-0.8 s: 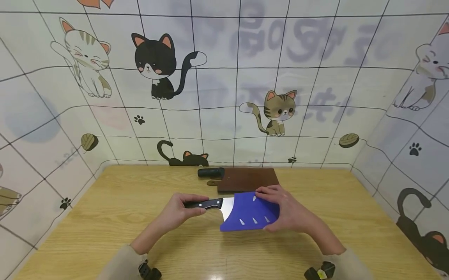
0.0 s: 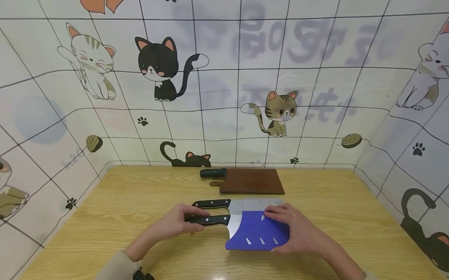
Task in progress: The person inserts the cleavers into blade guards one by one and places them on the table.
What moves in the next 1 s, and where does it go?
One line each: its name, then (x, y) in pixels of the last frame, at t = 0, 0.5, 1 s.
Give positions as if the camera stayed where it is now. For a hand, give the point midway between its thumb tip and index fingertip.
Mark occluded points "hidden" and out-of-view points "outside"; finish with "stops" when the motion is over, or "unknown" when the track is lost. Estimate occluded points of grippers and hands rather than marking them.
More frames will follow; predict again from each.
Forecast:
black-handled cleaver with blue blade guard: (247, 228) (248, 245) (248, 249)
left hand: (210, 224) (208, 240) (205, 242)
right hand: (268, 232) (268, 251) (269, 254)

